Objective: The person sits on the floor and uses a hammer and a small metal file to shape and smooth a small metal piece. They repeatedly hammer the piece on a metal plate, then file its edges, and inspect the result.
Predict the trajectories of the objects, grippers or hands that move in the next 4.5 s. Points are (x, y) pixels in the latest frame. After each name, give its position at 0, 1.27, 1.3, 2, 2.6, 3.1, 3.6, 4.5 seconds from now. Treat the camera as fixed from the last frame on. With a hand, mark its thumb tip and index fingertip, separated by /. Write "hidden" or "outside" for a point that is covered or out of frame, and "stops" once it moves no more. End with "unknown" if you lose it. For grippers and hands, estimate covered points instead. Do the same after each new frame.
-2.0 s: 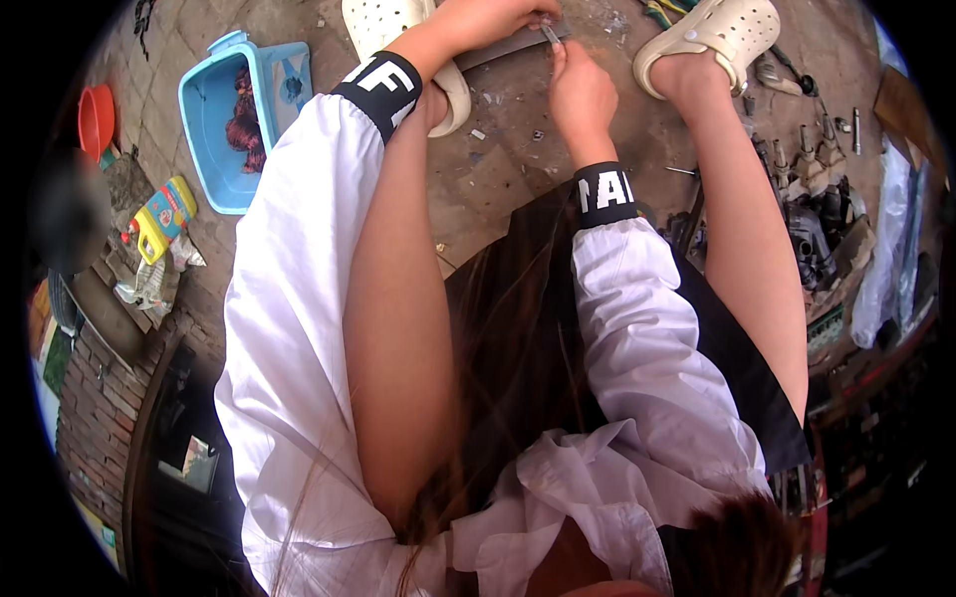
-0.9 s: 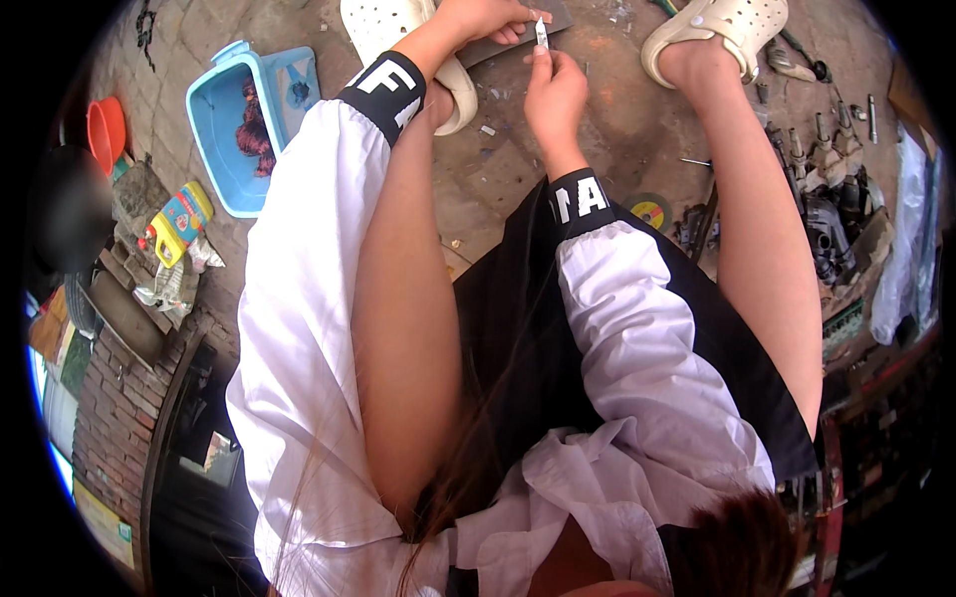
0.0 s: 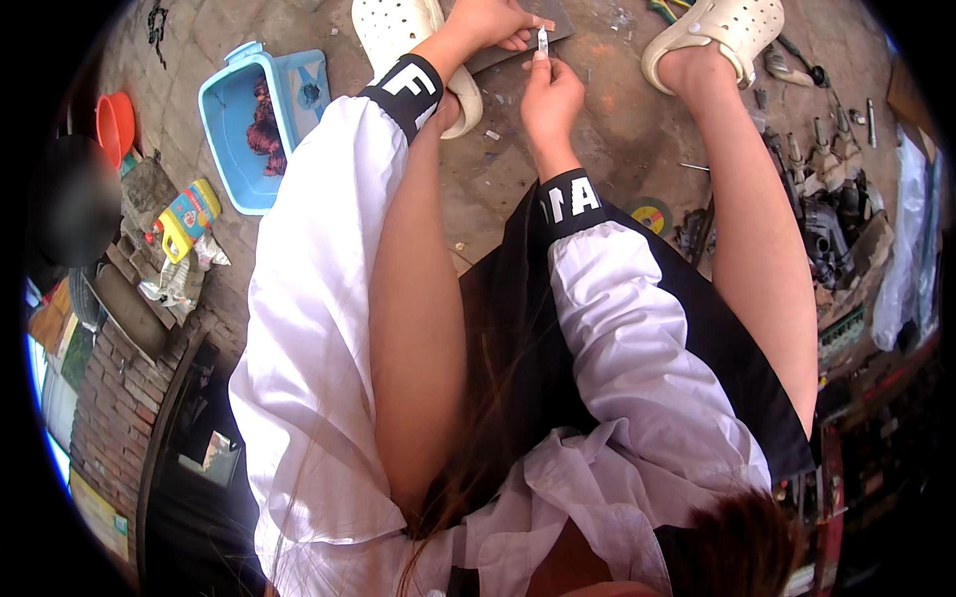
small flat metal file: (542, 45) (544, 43) (543, 43) (548, 48) (549, 38) (588, 81) (550, 32) (581, 85)
small flat copper piece: (547, 25) (546, 24) (545, 24) (548, 24) (551, 20) (555, 37) (547, 28) outside
left hand: (546, 21)/(529, 32) (545, 22)/(527, 33) (544, 22)/(527, 33) (552, 22)/(531, 35) (550, 23)/(532, 34) (553, 36)/(533, 34) outside outside
right hand: (539, 54)/(528, 69) (541, 52)/(527, 72) (541, 52)/(527, 72) (549, 52)/(540, 71) (548, 44)/(536, 66) (584, 92)/(608, 89) (559, 39)/(566, 24) outside

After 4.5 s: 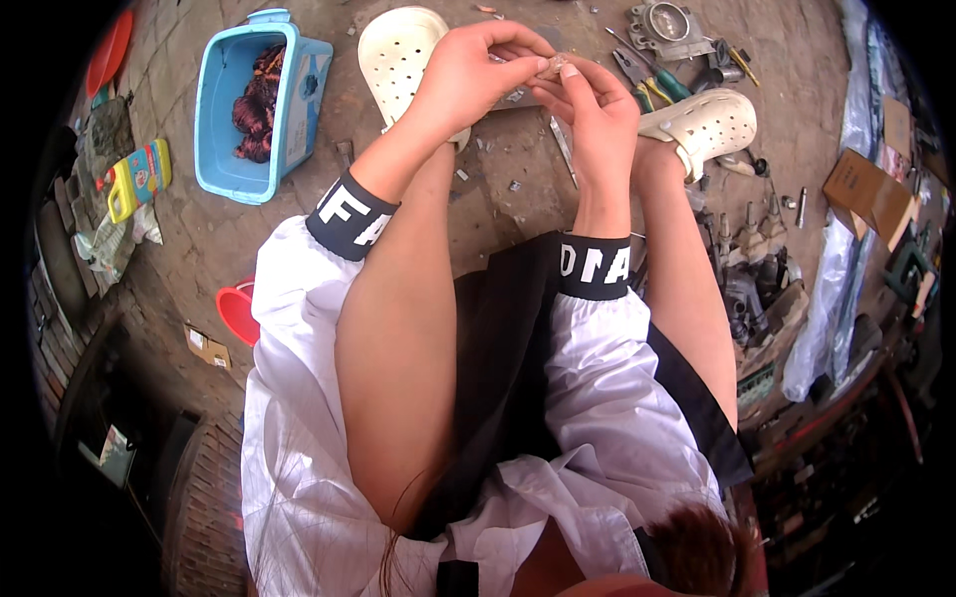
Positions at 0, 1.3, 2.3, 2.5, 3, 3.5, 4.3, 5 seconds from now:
steel-headed hammer: hidden (655, 221) (585, 97) (636, 92) (656, 61) (668, 72) (584, 72) (682, 65)
small flat copper piece: (553, 66) (525, 78) stops
left hand: (543, 63)/(545, 54) (520, 64)/(523, 54) (523, 32)/(525, 27) (512, 27)/(518, 20) (505, 15)/(511, 8) (511, 15)/(516, 10) (506, 5)/(514, 1) (501, 2)/(512, 1)
right hand: (567, 68)/(554, 60) (644, 222)/(666, 229) (575, 120)/(574, 152) (619, 113)/(597, 146) (627, 89)/(607, 123) (644, 101)/(611, 136) (586, 95)/(578, 135) (662, 95)/(626, 137)

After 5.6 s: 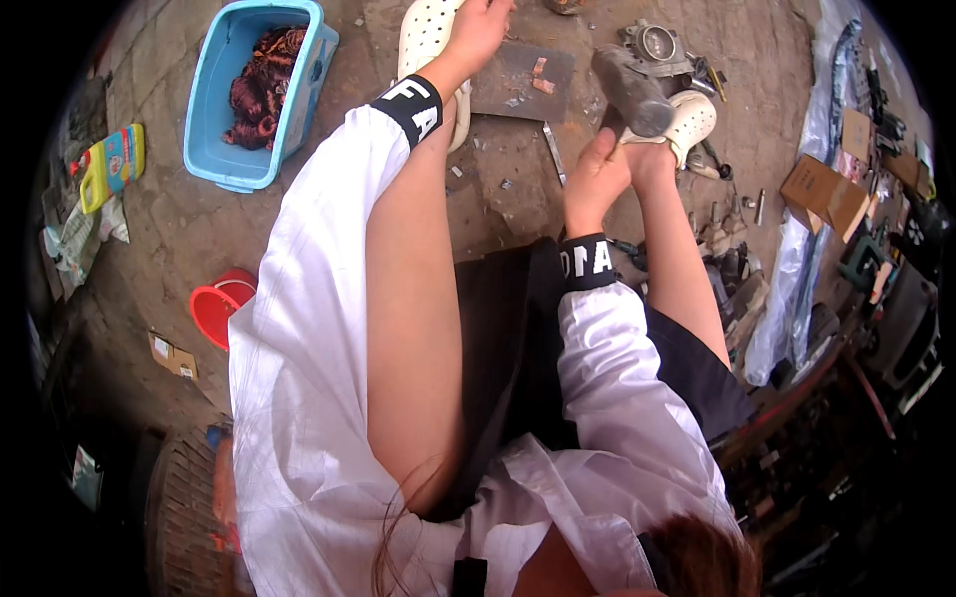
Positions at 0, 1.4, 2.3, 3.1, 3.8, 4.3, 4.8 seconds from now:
steel-headed hammer: (621, 110) (639, 57) (608, 68) (603, 85) (561, 200) (504, 206) (504, 206)
left hand: outside (507, 2)/outside (515, 3)/outside outside (510, 27)/(511, 24) (503, 35)/(490, 36) (507, 47)/(500, 41)
right hand: (603, 127)/(588, 147) (638, 80)/(612, 122) (606, 89)/(595, 136) (588, 98)/(594, 120) (565, 216)/(578, 242) (552, 170)/(566, 167) (547, 201)/(559, 207)

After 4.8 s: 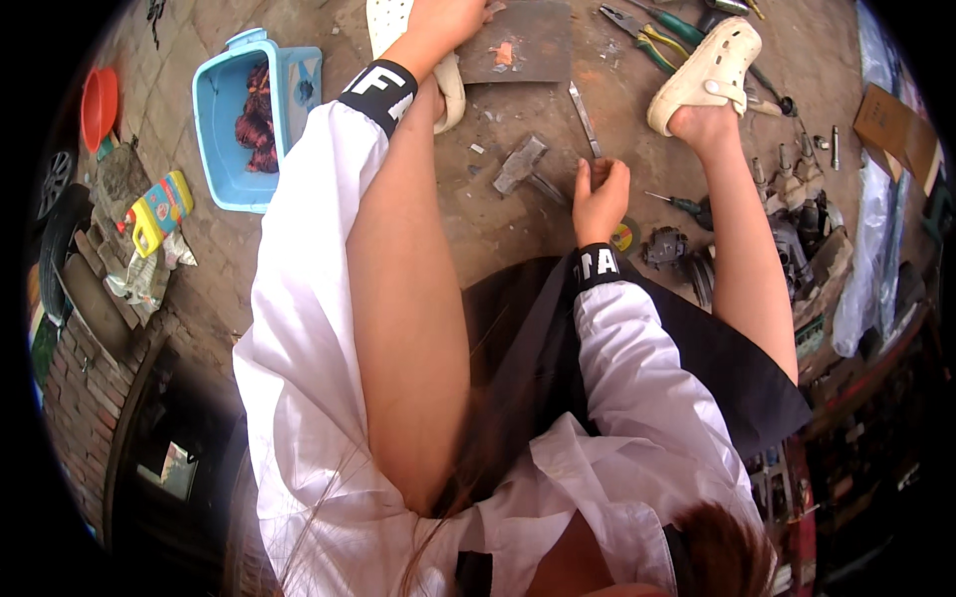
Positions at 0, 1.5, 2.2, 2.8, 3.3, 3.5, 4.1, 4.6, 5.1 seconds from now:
small flat copper piece: (503, 54) (503, 54) (503, 54) (503, 54) (503, 54) (503, 54) (503, 54) (513, 46) (492, 95)
left hand: (490, 8)/(479, 4) (510, 16)/(502, 5) (509, 17)/(497, 6) (509, 16)/(501, 6) outside (489, 7)/outside (467, 9)/(469, 4) (463, 7)/(462, 1) outside
right hand: (583, 162)/(598, 167) (507, 105)/(516, 102) (485, 106)/(493, 107) (546, 76)/(558, 69) (605, 249)/(602, 258) (596, 241)/(595, 255) (530, 84)/(544, 77) (520, 49)/(527, 42) (546, 58)/(541, 46)

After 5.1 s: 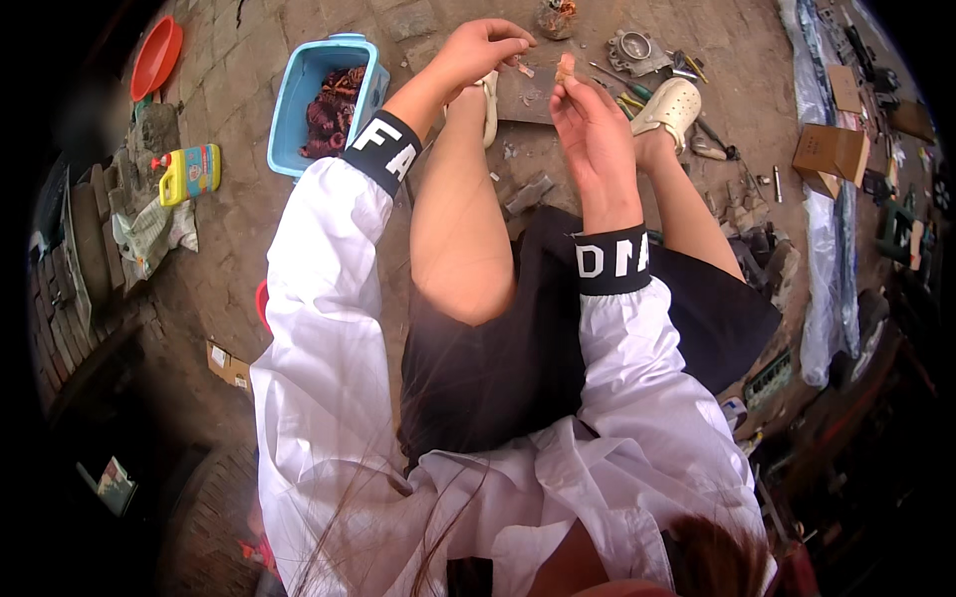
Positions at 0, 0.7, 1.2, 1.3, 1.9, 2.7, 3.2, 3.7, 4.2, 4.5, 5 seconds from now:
small flat copper piece: (566, 67) (460, 433) (576, 41) (578, 38) (557, 52) (550, 53) (557, 57) (582, 65) (640, 148) (573, 135) (524, 160)
left hand: (524, 45)/(531, 45) (460, 343)/(471, 292) (566, 45)/(577, 43) (566, 41)/(574, 42) (550, 56)/(558, 58) (545, 59)/(553, 58) (546, 64)/(554, 65) (565, 66)/(572, 61) (608, 146)/(609, 115) (503, 109)/(518, 86) (471, 201)/(478, 139)
right hand: (573, 81)/(570, 76) (502, 373)/(517, 340) (589, 48)/(590, 31) (584, 47)/(583, 35) (564, 60)/(566, 54) (565, 58)/(564, 52) (573, 54)/(575, 56) (604, 76)/(603, 59) (645, 146)/(637, 125) (642, 48)/(629, 50) (566, 167)/(581, 167)

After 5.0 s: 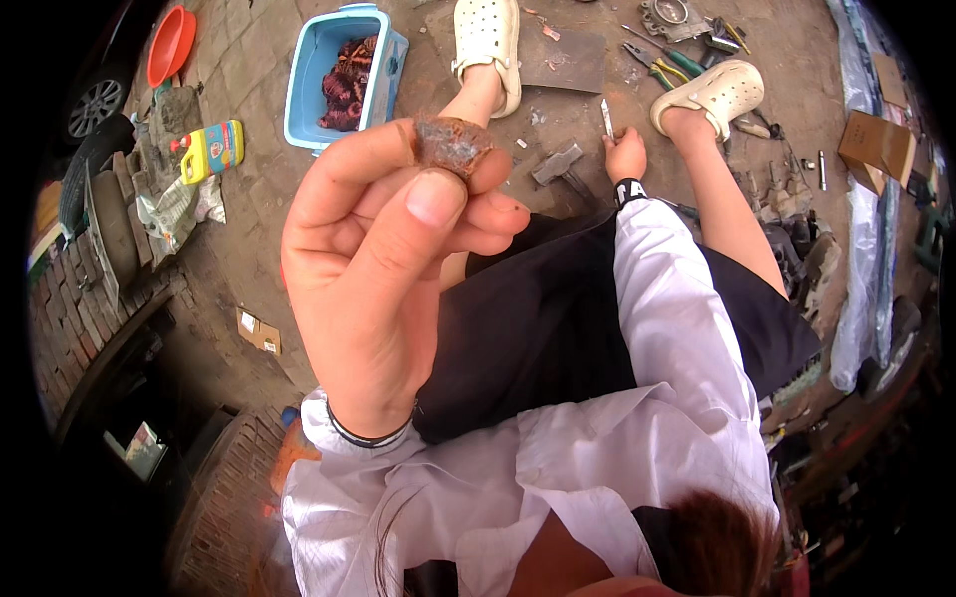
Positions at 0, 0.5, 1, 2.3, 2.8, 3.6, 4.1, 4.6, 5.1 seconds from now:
small flat metal file: (606, 121) (683, 55) (364, 448) (360, 452) (345, 430) (341, 332) (342, 341) (331, 366) (327, 339)
small flat copper piece: (453, 146) (379, 252) (324, 421) (322, 405) (317, 403) (317, 359) (320, 356) (305, 355) (299, 368)
left hand: (422, 192)/(441, 115) (364, 295)/(372, 238) (326, 439)/(316, 410) (323, 426)/(312, 395) (319, 422)/(317, 392) (316, 366)/(317, 359) (318, 361)/(318, 354) (306, 364)/(306, 354) (301, 378)/(300, 369)
right hand: (603, 136)/(619, 137) (686, 78)/(677, 57) (403, 440)/(426, 430) (412, 431)/(402, 401) (401, 403)/(380, 386) (370, 313)/(376, 294) (372, 323)/(379, 307) (356, 358)/(363, 342) (360, 325)/(369, 308)

